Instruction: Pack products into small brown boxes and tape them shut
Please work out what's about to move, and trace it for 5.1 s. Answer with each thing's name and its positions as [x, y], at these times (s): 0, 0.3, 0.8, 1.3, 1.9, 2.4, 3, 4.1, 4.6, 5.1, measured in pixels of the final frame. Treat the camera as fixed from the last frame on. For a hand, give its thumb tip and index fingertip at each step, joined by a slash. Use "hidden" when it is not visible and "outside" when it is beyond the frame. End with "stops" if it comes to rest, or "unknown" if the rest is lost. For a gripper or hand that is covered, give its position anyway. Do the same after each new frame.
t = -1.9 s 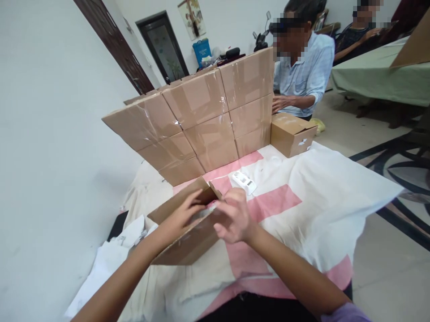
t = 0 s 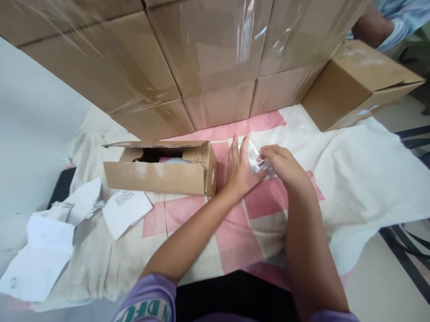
right hand: [261, 152]/[258, 160] [261, 153]/[258, 155] [272, 165]/[275, 175] [258, 162]/[277, 175] [258, 163]/[275, 177] [259, 164]/[278, 176] [260, 164]/[280, 174] [259, 167]/[277, 173] [257, 170]/[272, 173] [261, 175]/[277, 178]

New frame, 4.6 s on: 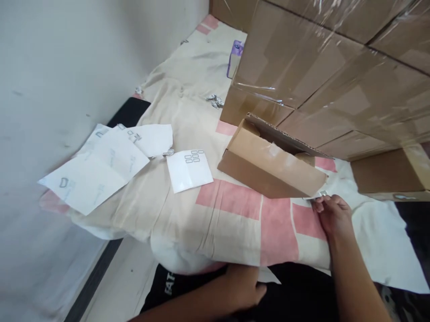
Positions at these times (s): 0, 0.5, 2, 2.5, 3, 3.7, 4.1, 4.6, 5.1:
small brown cardboard box with tape marks: [272, 163] [272, 163] [272, 163] [272, 163] [272, 163] [292, 177] [271, 165] [266, 168] [266, 169]
strip of clear tape: hidden [324, 205] [325, 216] [339, 202] [334, 187] [371, 170] [320, 166] [307, 172] [304, 174]
left hand: [271, 294]/[266, 276] [235, 288]/[241, 286] [262, 294]/[270, 288] [396, 162]/[400, 156] [342, 185]/[336, 191] [382, 167]/[377, 172] [345, 148]/[339, 154] [297, 171]/[299, 172] [291, 162]/[291, 168]
right hand: [322, 200]/[330, 209] [324, 206]/[334, 214] [329, 215]/[329, 224] [327, 213]/[326, 213] [309, 186]/[310, 186] [289, 179]/[391, 174] [304, 177]/[311, 159] [312, 175]/[325, 153] [311, 176]/[320, 156]

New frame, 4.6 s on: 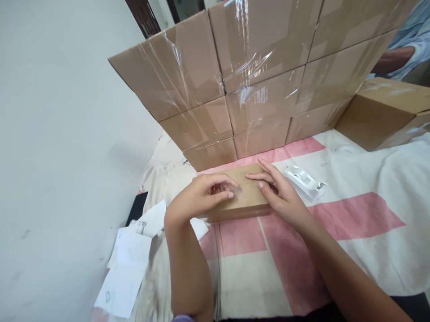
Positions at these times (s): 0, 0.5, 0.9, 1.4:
left hand: [233, 193]/[239, 191] [229, 187]/[232, 191] [231, 185]/[238, 174] [229, 182]/[236, 177]

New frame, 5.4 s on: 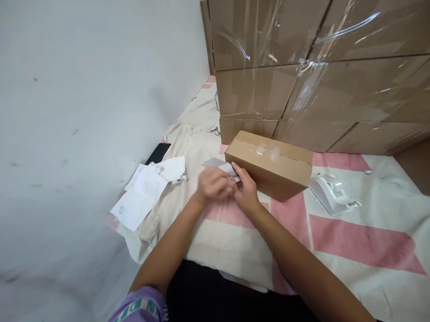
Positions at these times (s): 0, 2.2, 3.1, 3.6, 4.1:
white sheet of label stickers: [220, 168] [226, 174] [221, 170] [210, 168] [201, 169]
small white label sticker: hidden hidden [223, 180] [232, 177] [331, 168]
left hand: [222, 175]/[218, 182] [221, 172]/[224, 170] [222, 176]/[220, 174] [211, 172]/[207, 163] [217, 147]/[224, 141]
right hand: [231, 177]/[230, 165] [230, 180]/[230, 159] [226, 178]/[222, 177] [230, 176]/[227, 176] [322, 179]/[321, 177]

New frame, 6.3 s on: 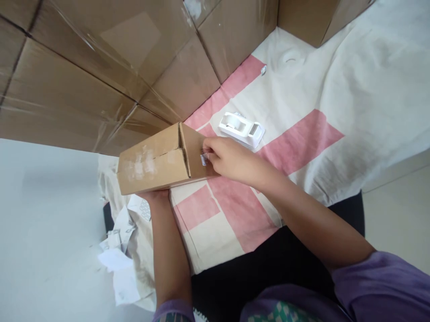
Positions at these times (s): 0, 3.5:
small brown cardboard box with tape marks: [163, 159] outside
left hand: [135, 169]/[142, 149] [129, 165]/[145, 165]
right hand: [215, 159]/[212, 160] [146, 163]/[132, 143]

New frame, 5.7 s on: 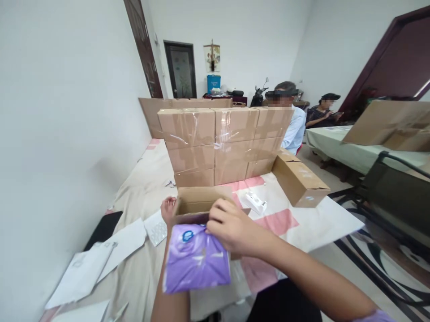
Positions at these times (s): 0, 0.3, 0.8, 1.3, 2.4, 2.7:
small brown cardboard box: [205, 207] [233, 208] [224, 214] [196, 225] [214, 231] [217, 234]
purple tissue pack: [197, 257] [247, 253] [237, 267] [241, 263] [260, 231] [260, 231]
left hand: [170, 194]/[175, 192] [175, 221]/[177, 217] [195, 230]/[187, 212] [170, 260]/[144, 239] [194, 252]/[192, 233] [180, 244]/[196, 230]
right hand: [211, 225]/[214, 234] [250, 231]/[251, 239] [244, 265]/[240, 266] [252, 260]/[252, 249] [258, 234]/[273, 213] [258, 237]/[270, 215]

